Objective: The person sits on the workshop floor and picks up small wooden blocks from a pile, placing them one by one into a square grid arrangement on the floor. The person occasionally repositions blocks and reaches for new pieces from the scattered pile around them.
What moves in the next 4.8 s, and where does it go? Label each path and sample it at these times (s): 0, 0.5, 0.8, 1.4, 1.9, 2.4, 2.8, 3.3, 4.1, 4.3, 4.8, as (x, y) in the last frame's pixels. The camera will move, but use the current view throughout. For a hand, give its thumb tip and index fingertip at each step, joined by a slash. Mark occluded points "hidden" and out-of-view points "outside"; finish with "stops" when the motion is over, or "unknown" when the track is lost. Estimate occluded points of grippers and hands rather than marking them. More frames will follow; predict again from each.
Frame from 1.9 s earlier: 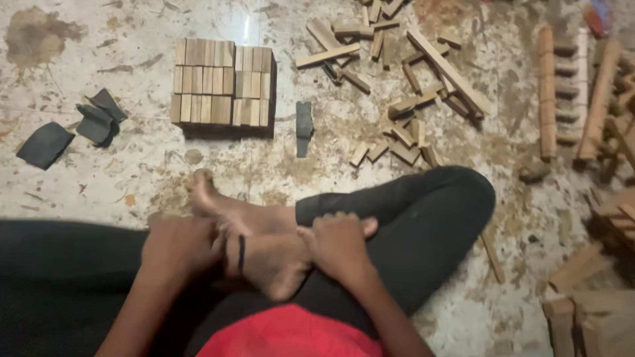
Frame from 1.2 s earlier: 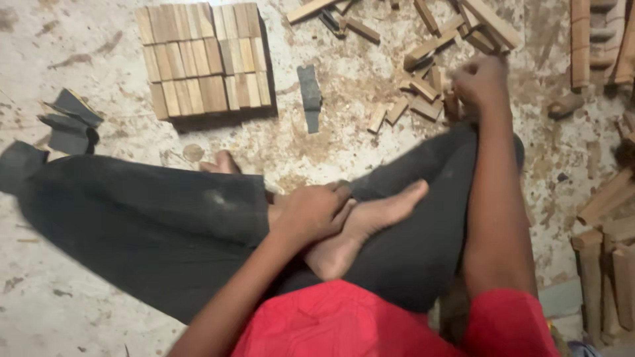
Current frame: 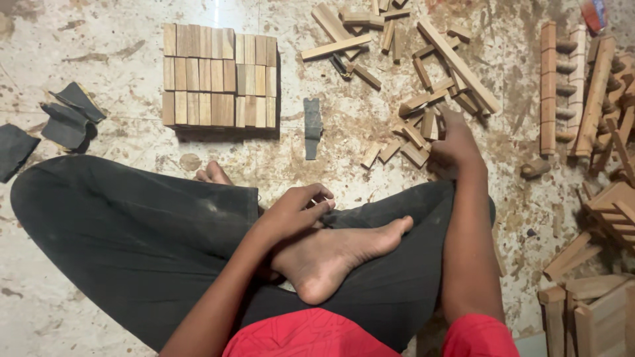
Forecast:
small brown wooden block: (428, 124) (422, 124) (439, 123) (306, 135) (277, 102) (243, 106) stops
left hand: (331, 204)/(330, 200) (333, 200)/(331, 193) (333, 199)/(330, 191) (333, 204)/(323, 184) (344, 199)/(340, 191) (346, 200)/(343, 187) (352, 200)/(345, 188) (358, 200)/(350, 186) (359, 197)/(352, 181) (358, 198)/(351, 181) (356, 205)/(350, 187)
right hand: (435, 140)/(440, 106) (420, 136)/(428, 110) (429, 134)/(443, 121) (318, 148)/(315, 121) (291, 123)/(298, 93) (259, 127)/(257, 90) (259, 129)/(255, 88) (228, 167)/(223, 156) (212, 150)/(207, 133) (205, 159)/(204, 157) (188, 153)/(193, 154)

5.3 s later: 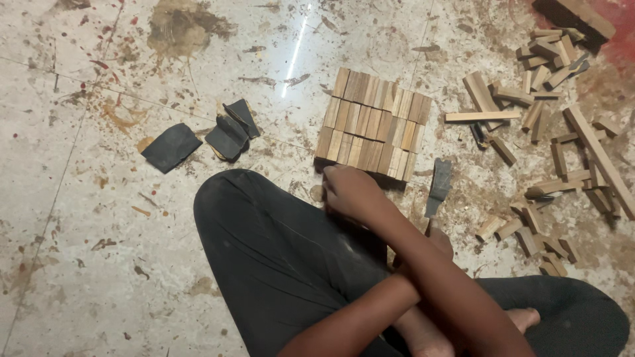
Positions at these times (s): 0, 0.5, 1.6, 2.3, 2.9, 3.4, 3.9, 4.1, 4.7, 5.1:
left hand: (448, 270)/(444, 247) (449, 266)/(446, 241) (449, 264)/(440, 250) (442, 261)/(440, 252) (434, 264)/(431, 262) (435, 262)/(431, 257) (439, 265)/(430, 255) (442, 265)/(432, 248) (437, 267)/(427, 248) (433, 274)/(427, 261)
right hand: (330, 188)/(335, 188) (350, 194)/(355, 192) (405, 193)/(415, 176) (400, 183)/(412, 176) (398, 187)/(412, 172) (397, 183)/(413, 181) (405, 176)/(420, 164) (412, 165)/(421, 148) (416, 130)/(418, 118) (409, 135)/(418, 120)

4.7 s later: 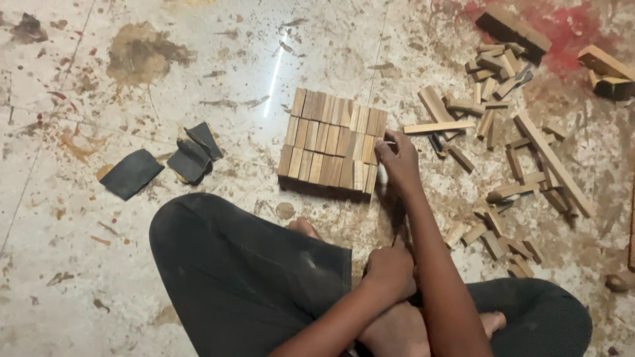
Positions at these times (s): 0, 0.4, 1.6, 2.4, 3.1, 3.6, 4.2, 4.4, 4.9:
pale wooden block: hidden hidden hidden (467, 214) (437, 223) (428, 221) (423, 220) (415, 223) (406, 214)
left hand: (411, 277)/(401, 259) (407, 285)/(402, 271) (405, 269)/(397, 259) (384, 268)/(383, 237) (392, 267)/(388, 240) (393, 266)/(387, 243) (397, 266)/(389, 247) stops
right hand: (379, 143)/(381, 132) (372, 149)/(381, 133) (361, 197)/(371, 167) (478, 224)/(483, 217) (428, 235)/(443, 212) (427, 241)/(442, 223) (424, 239)/(431, 205) (418, 241)/(426, 208) (405, 230)/(415, 200)

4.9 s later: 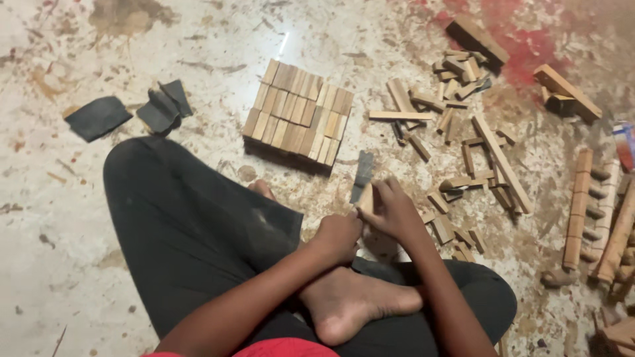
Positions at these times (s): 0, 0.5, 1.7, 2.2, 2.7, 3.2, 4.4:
pale wooden block: (366, 198) (362, 125) (320, 117) stops
left hand: (352, 247)/(350, 232) (360, 252)/(354, 241) (373, 257)/(372, 243) (371, 252)/(371, 237) (365, 255)/(364, 245) (346, 257)/(342, 238) (341, 243)/(338, 233)
right hand: (362, 212)/(375, 185) (358, 143)/(375, 124) (337, 120)/(336, 108) (337, 123)/(333, 109) (336, 123)/(332, 108) (460, 215)/(466, 204) (466, 218)/(470, 219)

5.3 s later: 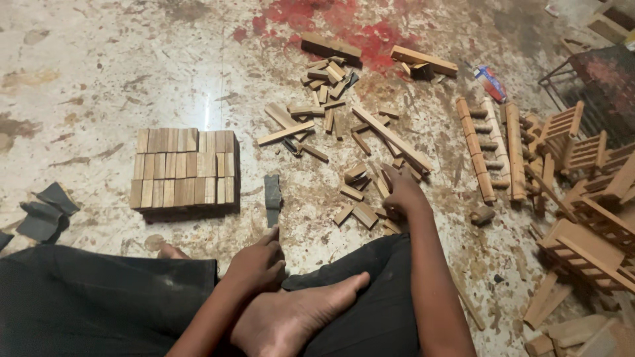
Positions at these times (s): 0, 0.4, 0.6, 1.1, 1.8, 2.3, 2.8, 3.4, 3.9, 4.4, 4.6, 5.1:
light tan wooden block: (382, 184) (377, 184) (377, 184) (379, 188) (323, 191) (273, 166) (215, 135) (215, 138) (205, 139) stops
left hand: (282, 265)/(276, 254) (283, 263)/(278, 251) (284, 264)/(279, 248) (290, 261)/(283, 248) (299, 263)/(293, 246) (306, 260)/(303, 252) (314, 263)/(313, 250) (318, 266)/(315, 249) (317, 265)/(313, 250) (292, 270)/(283, 255) (286, 263)/(280, 251) (288, 264)/(281, 252)
right hand: (387, 200)/(386, 166) (386, 195)/(376, 167) (381, 196)/(378, 172) (375, 197)/(383, 174) (330, 199)/(336, 174) (277, 177)/(280, 152) (234, 147)/(235, 121) (237, 138)/(230, 123) (222, 139)/(218, 119) (386, 208)/(391, 196) (386, 223)/(394, 212) (362, 230)/(371, 202)

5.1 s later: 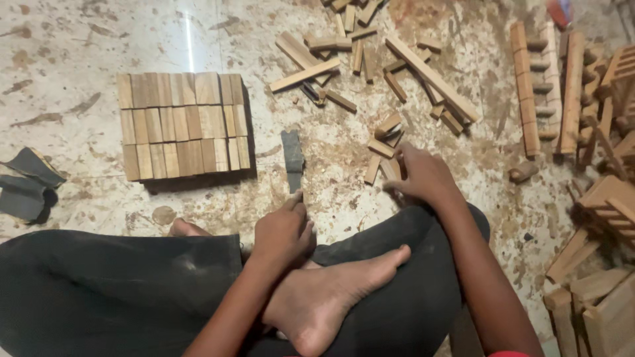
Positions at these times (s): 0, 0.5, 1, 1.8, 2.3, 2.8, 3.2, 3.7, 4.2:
wide tan wooden block: (391, 171) (390, 173) (348, 171) (261, 141) (234, 146) (234, 147) (234, 148) (238, 147) (246, 148)
left hand: (310, 225)/(301, 212) (314, 225)/(304, 209) (317, 220)/(311, 211) (328, 217)/(326, 209) (335, 212)/(335, 207) (336, 213)/(335, 207) (334, 213)/(333, 208) (334, 214)/(332, 209) (327, 218)/(322, 216)
right hand: (389, 187)/(400, 155) (394, 187)/(387, 157) (349, 184)/(356, 153) (283, 149)/(281, 114) (260, 161)/(253, 121) (258, 160)/(250, 122) (250, 164)/(251, 123) (255, 163)/(258, 118) (264, 164)/(264, 125)

